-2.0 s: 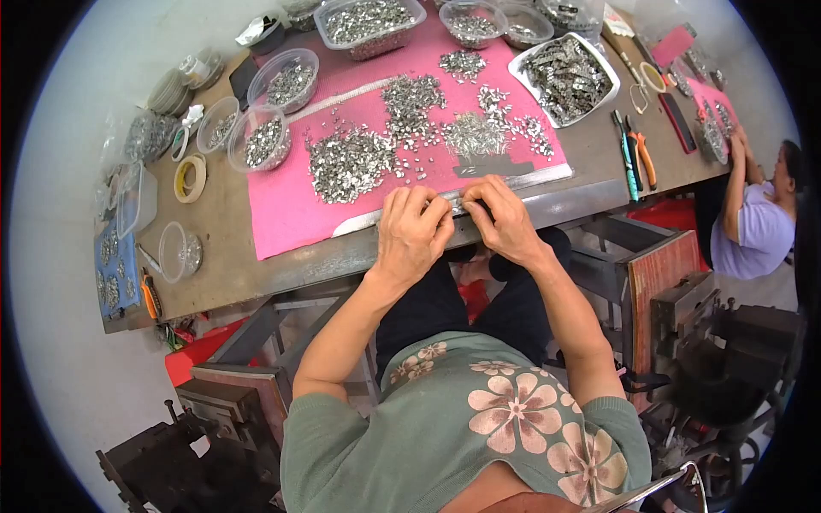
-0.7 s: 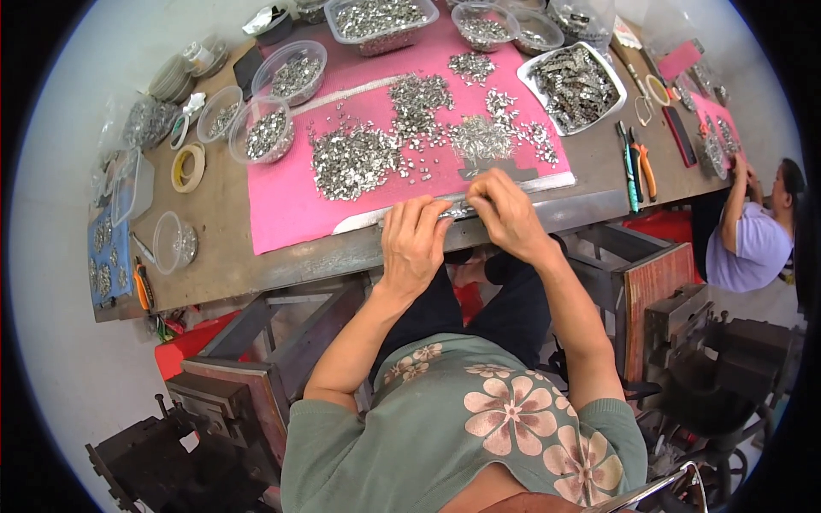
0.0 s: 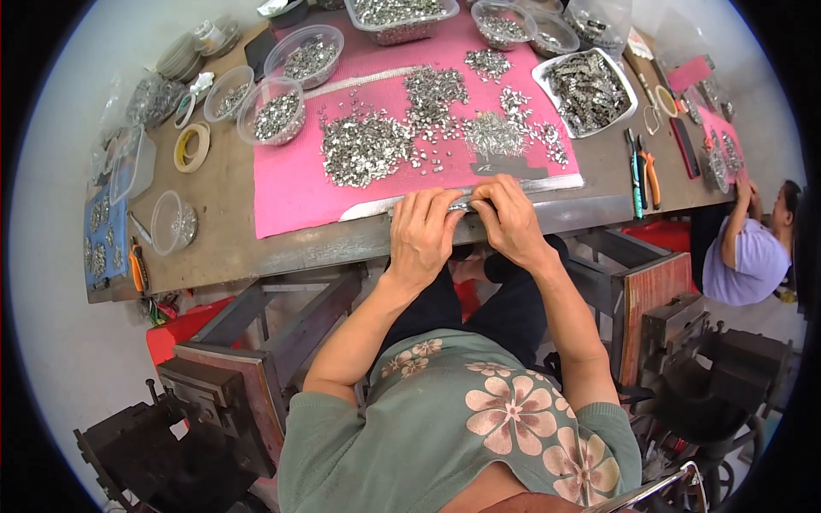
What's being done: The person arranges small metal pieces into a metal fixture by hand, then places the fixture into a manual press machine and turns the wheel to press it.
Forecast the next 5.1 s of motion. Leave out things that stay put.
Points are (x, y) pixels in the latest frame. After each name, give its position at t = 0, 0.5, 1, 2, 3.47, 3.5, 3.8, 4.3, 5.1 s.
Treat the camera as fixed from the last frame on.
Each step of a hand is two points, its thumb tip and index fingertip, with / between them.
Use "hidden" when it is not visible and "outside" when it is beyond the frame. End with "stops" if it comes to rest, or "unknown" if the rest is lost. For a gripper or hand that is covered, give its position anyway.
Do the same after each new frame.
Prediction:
long metal fixture bar: (455, 205) (461, 203) (436, 209) stops
handful of small metal pieces: hidden hidden hidden (294, 50) (353, 81) (354, 81) (357, 89) (348, 98) (348, 98)
left hand: (457, 213)/(455, 192) (459, 213)/(457, 192) (396, 151)/(401, 138) (336, 44)/(329, 40) (387, 78)/(374, 81) (387, 79)/(373, 81) (378, 85)/(372, 83) (358, 90)/(356, 83) (405, 175)/(413, 165)
right hand: (476, 203)/(480, 199) (486, 203)/(483, 195) (493, 203)/(492, 196) (496, 198)/(495, 195) (495, 196)/(494, 192) (495, 196)/(493, 191) (495, 196)/(493, 191) (495, 198)/(493, 193) (445, 180)/(442, 172)

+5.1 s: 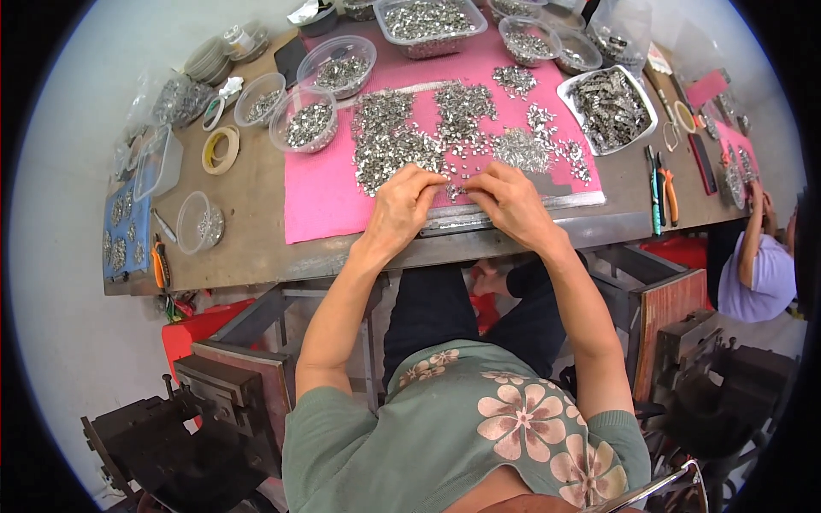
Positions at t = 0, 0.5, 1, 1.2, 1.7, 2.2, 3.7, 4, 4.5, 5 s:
left hand: (434, 188)/(441, 179) (414, 203)/(418, 194) (410, 206)/(409, 200) (411, 206)/(412, 202) (436, 223)/(436, 218) (438, 229)/(439, 221) (433, 201)/(429, 197) (432, 199)/(429, 194) (448, 223)/(446, 216) (451, 229)/(452, 220)
right hand: (472, 194)/(470, 186) (482, 191)/(488, 186) (495, 192)/(495, 188) (500, 195)/(501, 191) (498, 189)/(501, 182) (494, 188)/(494, 180) (467, 226)/(462, 218) (472, 201)/(471, 199) (474, 205)/(477, 204) (470, 220)/(472, 215)

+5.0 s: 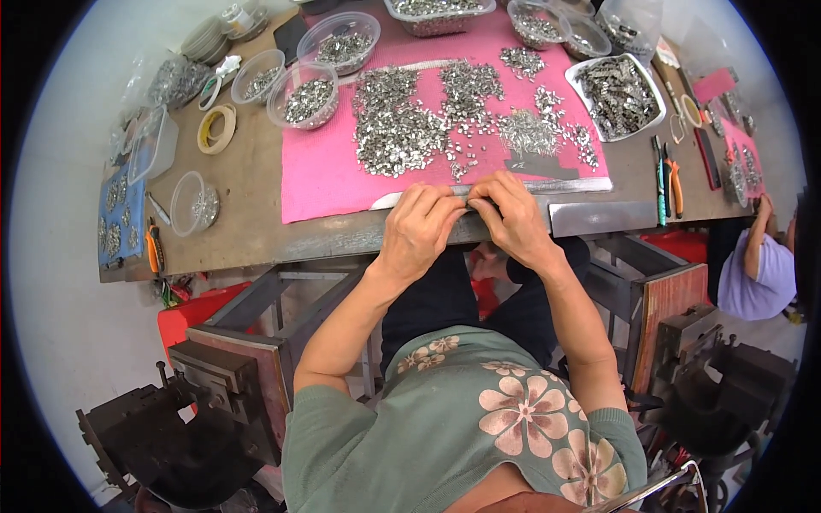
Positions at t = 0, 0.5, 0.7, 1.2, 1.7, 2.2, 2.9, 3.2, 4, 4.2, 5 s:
left hand: (455, 210)/(457, 200) (458, 179)/(455, 169) (447, 172)/(442, 165) (423, 168)/(422, 162) (431, 174)/(432, 168) (429, 178)/(430, 172) (432, 184)/(432, 178) (430, 180)/(428, 174) (474, 207)/(473, 201) (472, 208)/(472, 199) (439, 180)/(437, 177)
right hand: (475, 201)/(477, 196) (471, 205)/(473, 199) (479, 184)/(475, 176) (484, 170)/(485, 163) (494, 172)/(498, 167) (483, 197)/(485, 192) (476, 188)/(477, 181) (462, 169)/(469, 163) (471, 173)/(477, 168) (468, 171)/(473, 168) (486, 201)/(490, 197)

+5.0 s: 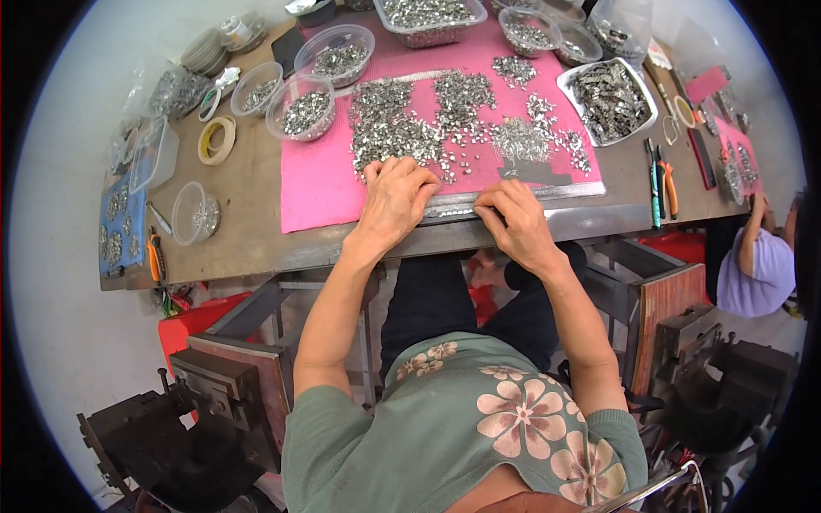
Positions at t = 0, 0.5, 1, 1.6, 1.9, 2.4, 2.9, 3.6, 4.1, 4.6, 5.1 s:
long metal fixture bar: (462, 212) (462, 212) (462, 212) (462, 212) (462, 212) (462, 212) (513, 219) (668, 303) (701, 356) stops
left hand: (435, 189)/(432, 186) (433, 186)/(431, 180) (464, 202)/(464, 196) (476, 213)/(475, 207) (473, 221)/(477, 204) (472, 217)/(469, 196) (458, 216)/(451, 192) (586, 238)/(595, 222) (694, 318)/(704, 314) (663, 373)/(690, 334) (661, 373)/(693, 339)
right hand: (481, 209)/(484, 205) (452, 177)/(453, 170) (485, 178)/(490, 174) (486, 180)/(490, 175) (494, 197)/(498, 192) (494, 207)/(497, 201) (486, 213)/(493, 180) (623, 312)/(647, 291) (657, 355)/(666, 372) outside unknown

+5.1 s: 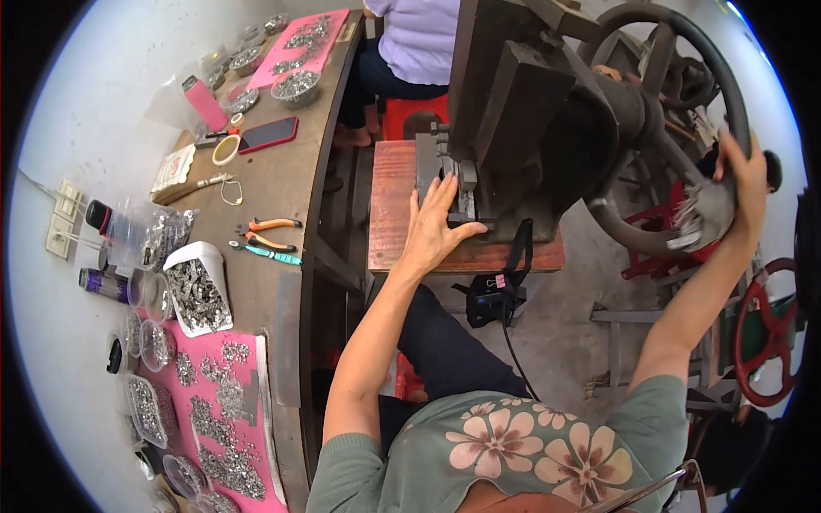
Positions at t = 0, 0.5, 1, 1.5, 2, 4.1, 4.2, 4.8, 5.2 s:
long metal fixture bar: (454, 192) (454, 192) (454, 192) (462, 193) (349, 304) (258, 479) (254, 479) (239, 489) (239, 489)
large dark press handwheel: (662, 126) (662, 124) (660, 121) (662, 129) (383, 480) stops
left hand: (482, 232)/(450, 175) (486, 219)/(454, 167) (474, 225)/(447, 174) (450, 188)/(445, 161) (376, 285)/(357, 272) (297, 446)/(269, 454) (296, 445)/(269, 454) (296, 447)/(272, 454) (246, 385)/(241, 383)
right hand: (722, 126)/(723, 138) (707, 182)/(717, 179) (702, 180)/(716, 180) (735, 79)/(744, 59) (419, 267)/(399, 232) (284, 418)/(273, 417) (278, 416)/(269, 418) (239, 350)/(234, 348) (238, 344)/(234, 341)

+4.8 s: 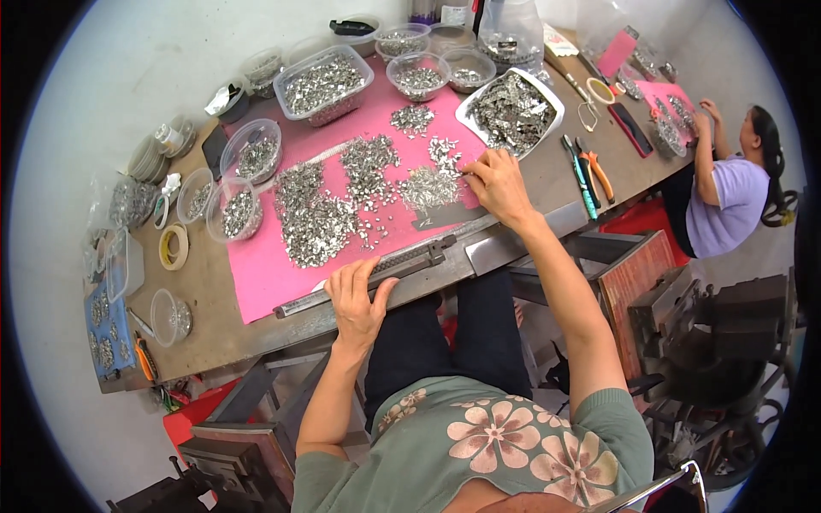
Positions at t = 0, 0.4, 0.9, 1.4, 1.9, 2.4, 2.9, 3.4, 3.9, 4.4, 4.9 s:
left hand: (394, 280)/(374, 258) (453, 201)/(454, 195) (455, 181)/(456, 177) (403, 228)/(403, 224) (402, 232)/(399, 226) (395, 235)/(393, 231) (397, 243)/(395, 238) (415, 256)/(413, 249) (425, 251)/(416, 243) (368, 257)/(367, 248) (354, 260)/(346, 237)
right hand: (469, 177)/(468, 171) (473, 173)/(474, 168) (463, 233)/(464, 227) (429, 255)/(428, 249) (437, 252)/(434, 245) (500, 196)/(497, 189) (496, 204)/(496, 200) (494, 203)/(496, 198) (493, 205)/(495, 201) (432, 252)/(434, 246) (423, 256)/(422, 250)

